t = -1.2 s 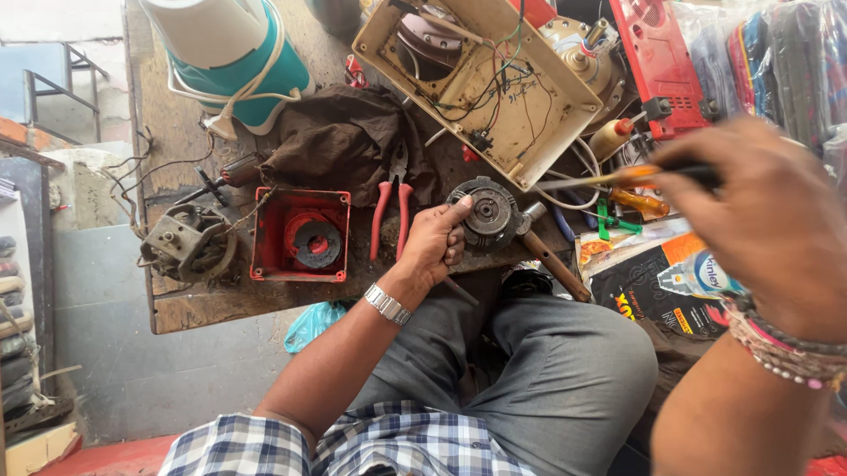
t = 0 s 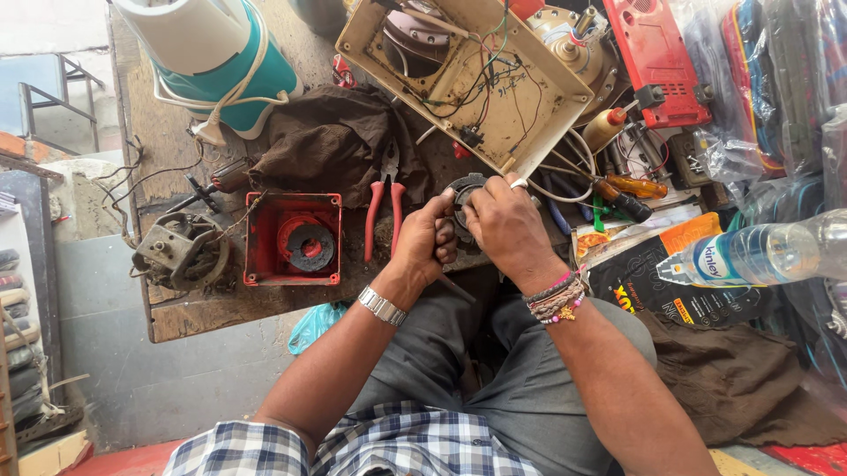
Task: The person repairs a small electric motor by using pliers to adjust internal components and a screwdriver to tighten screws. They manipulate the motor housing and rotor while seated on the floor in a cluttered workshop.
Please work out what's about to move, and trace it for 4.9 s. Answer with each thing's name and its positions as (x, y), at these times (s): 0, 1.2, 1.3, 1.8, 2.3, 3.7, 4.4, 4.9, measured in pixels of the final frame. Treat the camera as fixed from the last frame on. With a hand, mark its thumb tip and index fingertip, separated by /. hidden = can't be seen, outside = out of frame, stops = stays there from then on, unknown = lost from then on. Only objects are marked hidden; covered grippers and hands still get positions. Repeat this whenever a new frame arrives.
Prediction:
red-handled pliers: (386, 198) (388, 186) (385, 185) (545, 190) (552, 165) (463, 254) stops
round metal motor housing: (467, 198) (478, 210) (477, 212) (486, 206) (477, 211) (435, 163) stops
left hand: (447, 190)/(440, 218) (400, 203)/(364, 166) (395, 198)/(358, 165) (499, 254)/(464, 202) (462, 219)/(462, 214) (427, 199)/(431, 183) stops
right hand: (465, 212)/(473, 204) (502, 198)/(505, 178) (505, 197)/(508, 178) (523, 213)/(519, 178) (527, 209)/(553, 180) (474, 299)/(461, 274) (473, 300)/(456, 278) (476, 291)/(465, 265)

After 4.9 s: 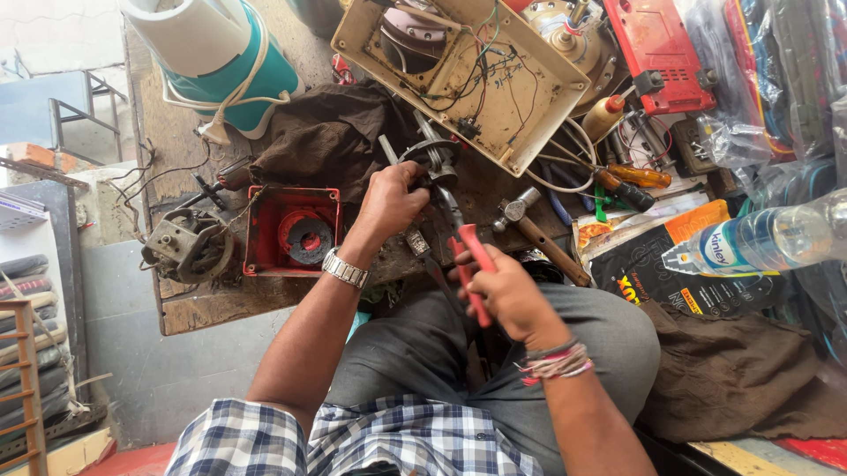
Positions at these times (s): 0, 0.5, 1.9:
red-handled pliers: (464, 245) (477, 246) (539, 218)
round metal motor housing: (429, 155) (430, 158) (471, 201)
left hand: (422, 191)/(427, 173) (422, 191)/(424, 171) (452, 207)/(456, 196)
right hand: (475, 281)/(465, 256) (481, 288)/(468, 260) (524, 259)/(526, 230)

